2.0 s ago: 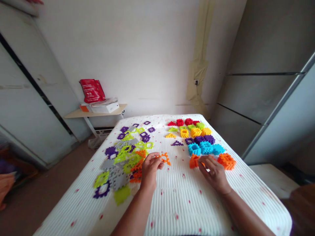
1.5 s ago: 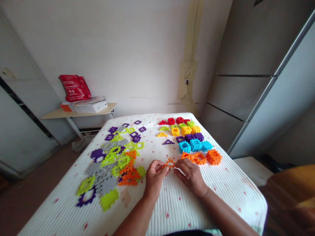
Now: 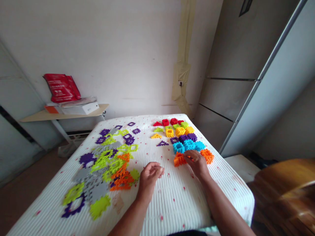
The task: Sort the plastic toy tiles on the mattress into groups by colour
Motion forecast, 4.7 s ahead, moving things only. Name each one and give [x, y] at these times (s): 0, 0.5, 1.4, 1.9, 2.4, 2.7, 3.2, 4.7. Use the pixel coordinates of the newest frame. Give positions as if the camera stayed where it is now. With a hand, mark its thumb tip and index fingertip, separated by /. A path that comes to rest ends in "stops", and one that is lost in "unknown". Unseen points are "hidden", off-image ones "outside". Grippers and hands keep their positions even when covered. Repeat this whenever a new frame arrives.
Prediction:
orange triangle tile: [125, 158] [125, 158] [128, 156] [144, 154] [166, 160] [174, 159] [179, 155] [179, 156]
left hand: [162, 167]/[159, 167] [162, 168]/[160, 167] [126, 157]/[125, 158] [138, 151]/[139, 151] [161, 162]/[160, 163] [162, 162]/[162, 163] [161, 162]/[162, 165] [170, 167]/[170, 158]
right hand: [186, 155]/[184, 157] [186, 157]/[184, 156] [187, 158]/[184, 158] [184, 159]/[181, 160] [174, 166]/[171, 163] [181, 160]/[178, 159] [187, 154]/[184, 156] [193, 153]/[189, 152]

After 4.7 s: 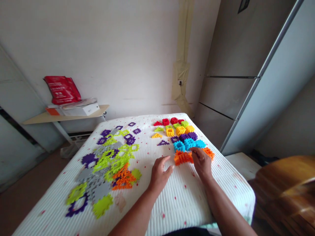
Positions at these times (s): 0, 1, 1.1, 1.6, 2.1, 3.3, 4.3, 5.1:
left hand: [171, 166]/[171, 157] [175, 163]/[175, 161] [175, 163]/[174, 161] [173, 165]/[173, 163] [175, 164]/[174, 164] [175, 162]/[175, 162] [124, 173]/[127, 168] [119, 176]/[121, 170]
right hand: [194, 152]/[189, 151] [187, 154]/[183, 152] [186, 154]/[183, 153] [186, 155]/[182, 155] [186, 155]/[183, 158] [187, 155]/[184, 159] [176, 174]/[170, 172] [145, 175]/[147, 179]

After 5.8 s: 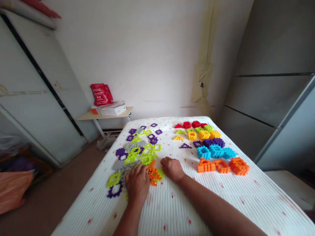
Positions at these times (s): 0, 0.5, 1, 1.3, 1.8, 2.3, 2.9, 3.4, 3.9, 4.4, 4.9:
lime green square frame tile: hidden hidden hidden hidden [144, 151] [163, 152] [164, 154] [160, 158] [160, 158] [188, 125] [189, 129]
left hand: [145, 172]/[147, 166] [145, 173]/[148, 166] [144, 167]/[147, 161] [145, 163]/[149, 154] [146, 151]/[145, 146] [162, 153]/[160, 149] [160, 152]/[159, 151] [157, 153]/[153, 146] [159, 152]/[153, 146] [154, 151]/[149, 147] [153, 153]/[149, 150]
right hand: [164, 165]/[163, 166] [164, 164]/[162, 166] [164, 164]/[162, 166] [164, 165]/[163, 166] [164, 164]/[161, 165] [168, 153]/[167, 150] [169, 157]/[167, 157] [163, 161]/[162, 156] [162, 158]/[162, 153] [189, 128]/[186, 124] [190, 130]/[189, 127]

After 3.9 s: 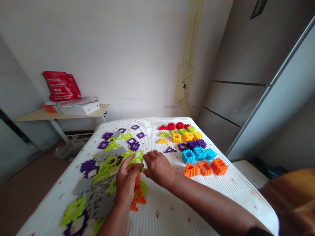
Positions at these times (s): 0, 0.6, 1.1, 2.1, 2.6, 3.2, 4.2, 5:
lime green square frame tile: [143, 169] [173, 127] [174, 130] stops
lime green solid square tile: hidden hidden hidden [132, 167] [132, 167] [132, 167] [131, 167] [126, 155]
left hand: [142, 163]/[134, 154] [135, 162]/[129, 157] [134, 164]/[129, 160] [105, 170]/[108, 165] [114, 170]/[117, 162] [131, 169]/[132, 168] [123, 169]/[126, 164] [120, 161]/[122, 157]
right hand: [145, 169]/[145, 163] [174, 131]/[171, 126] [174, 132]/[174, 129] [150, 186]/[145, 190] [152, 183]/[147, 189] [150, 187]/[147, 188] [149, 188]/[147, 190] [150, 186]/[148, 188]

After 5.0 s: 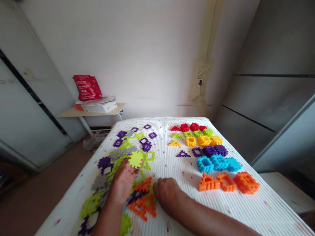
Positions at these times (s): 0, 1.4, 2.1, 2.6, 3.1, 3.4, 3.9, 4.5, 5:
lime green solid square tile: [136, 159] [190, 128] [207, 128] [207, 130] stops
lime green square frame tile: [151, 156] [151, 156] [151, 156] [151, 156] [151, 156] [151, 156] [151, 156] [152, 158] [148, 166]
left hand: [130, 164]/[133, 158] [143, 169]/[144, 156] [142, 169]/[145, 161] [142, 169]/[145, 162] [135, 165]/[134, 163] [132, 167]/[135, 164] [135, 169]/[140, 166] [137, 169]/[141, 164] [142, 167]/[142, 162]
right hand: [161, 192]/[158, 194] [191, 133]/[187, 123] [206, 129]/[206, 125] [204, 128]/[205, 126] [199, 131]/[192, 126] [174, 179]/[165, 178] [156, 164]/[152, 160] [157, 159]/[156, 159] [153, 159]/[150, 160]

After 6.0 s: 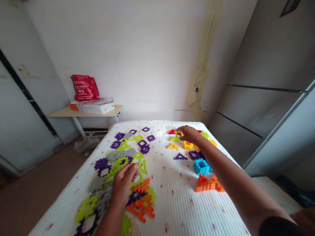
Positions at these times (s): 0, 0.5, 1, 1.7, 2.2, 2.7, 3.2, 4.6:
lime green square frame tile: [179, 133] [185, 136] [185, 137] [185, 137] [185, 137] [185, 137] hidden hidden
lime green square frame tile: hidden hidden hidden [135, 162] [136, 158] [137, 155] [162, 137] [183, 137]
left hand: [138, 165]/[138, 165] [137, 165]/[137, 165] [126, 163]/[126, 164] [117, 164]/[118, 164] [118, 164]/[118, 164] [120, 163]/[119, 163] stops
right hand: [181, 139]/[176, 132] [185, 136]/[185, 133] [178, 139]/[174, 137] [138, 167]/[138, 160] [135, 168]/[136, 158] [138, 168]/[138, 159] [164, 142]/[161, 134] [179, 157]/[175, 153]

